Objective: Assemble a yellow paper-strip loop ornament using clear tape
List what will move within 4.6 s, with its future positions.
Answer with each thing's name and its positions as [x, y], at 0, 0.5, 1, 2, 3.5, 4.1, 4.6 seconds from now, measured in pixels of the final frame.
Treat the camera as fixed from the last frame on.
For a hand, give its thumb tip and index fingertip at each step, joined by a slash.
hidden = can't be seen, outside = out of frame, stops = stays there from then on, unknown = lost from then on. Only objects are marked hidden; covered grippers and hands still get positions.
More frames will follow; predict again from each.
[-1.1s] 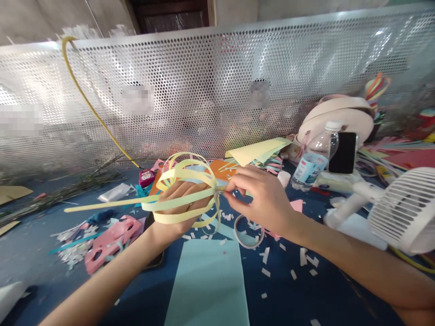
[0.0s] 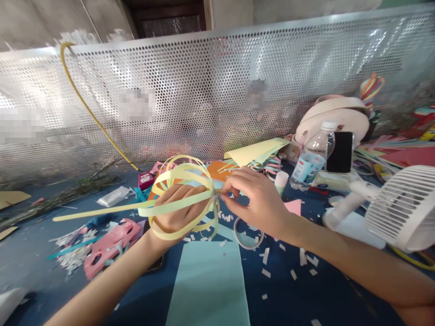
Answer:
yellow paper-strip loop ornament: [184, 197] [184, 201] [185, 201] [185, 200] [186, 202] [186, 200] [198, 200]
right hand: [224, 194]/[229, 199] [222, 195]/[228, 200] [219, 198]/[228, 197] [219, 202]/[231, 197] [227, 199]/[229, 201] [227, 194]/[232, 189] [226, 192]/[222, 189]

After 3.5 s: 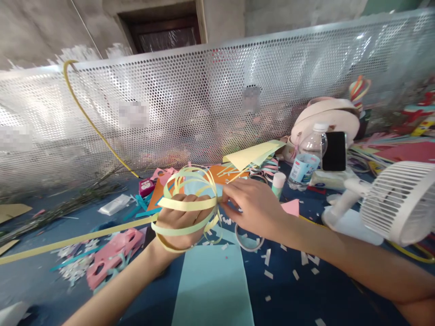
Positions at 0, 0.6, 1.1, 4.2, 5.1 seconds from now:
yellow paper-strip loop ornament: [187, 206] [186, 205] [198, 204] [187, 208] [184, 207]
left hand: [206, 207]/[214, 200] [209, 203]/[210, 200] [207, 201]/[209, 201] [195, 203]/[199, 204] [195, 201]/[194, 206]
right hand: [226, 202]/[228, 203] [226, 197]/[231, 192] [224, 195]/[220, 192] unknown

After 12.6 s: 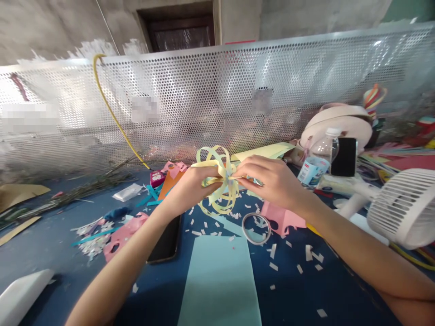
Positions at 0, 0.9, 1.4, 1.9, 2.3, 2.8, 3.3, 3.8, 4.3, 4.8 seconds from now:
yellow paper-strip loop ornament: [216, 178] [212, 183] [214, 182] [219, 195] [221, 203] [234, 214] stops
left hand: [223, 180]/[230, 180] [227, 184]/[231, 183] [225, 185]/[230, 186] [210, 196]/[215, 194] [202, 210]/[213, 194] [226, 248]/[235, 245] [256, 269]/[255, 272] [252, 272]/[262, 270] [264, 227]/[266, 226] [261, 196]/[265, 192]
right hand: [241, 177]/[236, 180] [236, 182]/[236, 181] [238, 184]/[235, 179] [237, 200]/[235, 200] [236, 211]/[230, 204] [266, 235]/[252, 225] [276, 265]/[272, 278] [270, 241]/[257, 233] [274, 225]/[275, 226] [273, 235]/[280, 241]

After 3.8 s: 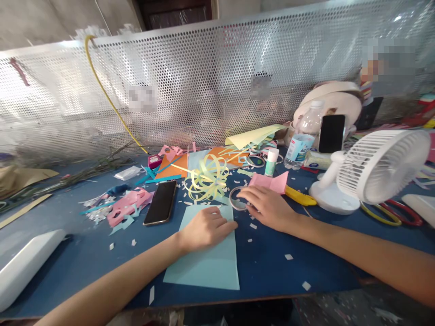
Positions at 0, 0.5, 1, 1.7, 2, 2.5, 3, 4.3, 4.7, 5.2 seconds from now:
wide light green paper strip: hidden hidden hidden [255, 166] [254, 158] [250, 149] [239, 174] [255, 189] [236, 198] [230, 239]
left hand: [228, 226]/[237, 225] [240, 190]/[243, 191] [247, 172]/[251, 169] [247, 160]/[245, 163] [242, 147]/[243, 151] [236, 141]/[241, 143] [232, 168]/[234, 166] [238, 183]/[239, 174] [222, 180]/[224, 187] [207, 205]/[214, 203]
right hand: [247, 204]/[237, 198] [253, 193]/[256, 195] [252, 201]/[259, 206] [252, 201]/[260, 208] [252, 201]/[260, 208] [255, 191]/[260, 194] [245, 174]/[246, 179] [254, 186]/[250, 190] [254, 186]/[244, 196] [246, 205]/[249, 206]

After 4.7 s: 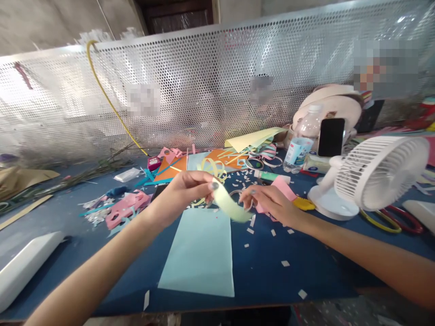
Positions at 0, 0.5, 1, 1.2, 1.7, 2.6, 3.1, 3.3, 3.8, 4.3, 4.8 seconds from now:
wide light green paper strip: [230, 206] [226, 244] [230, 251] [230, 252] [230, 251] [234, 253] stops
left hand: [217, 186]/[219, 193] [205, 209]/[211, 207] [207, 215]/[214, 212] [208, 215]/[214, 212] [214, 214]/[220, 211] [234, 219]/[244, 200] [232, 216]/[243, 202] [232, 215]/[243, 202] [233, 217]/[242, 210] [232, 218]/[244, 208] [233, 215]/[238, 204]
right hand: [251, 192]/[241, 201] [244, 209]/[246, 211] [241, 206]/[239, 209] [245, 206]/[236, 205] [240, 217]/[232, 213] [242, 210]/[248, 208] [241, 212]/[246, 211] [241, 211]/[247, 210] [242, 212]/[246, 210] [243, 209]/[248, 209] [242, 213]/[246, 211]

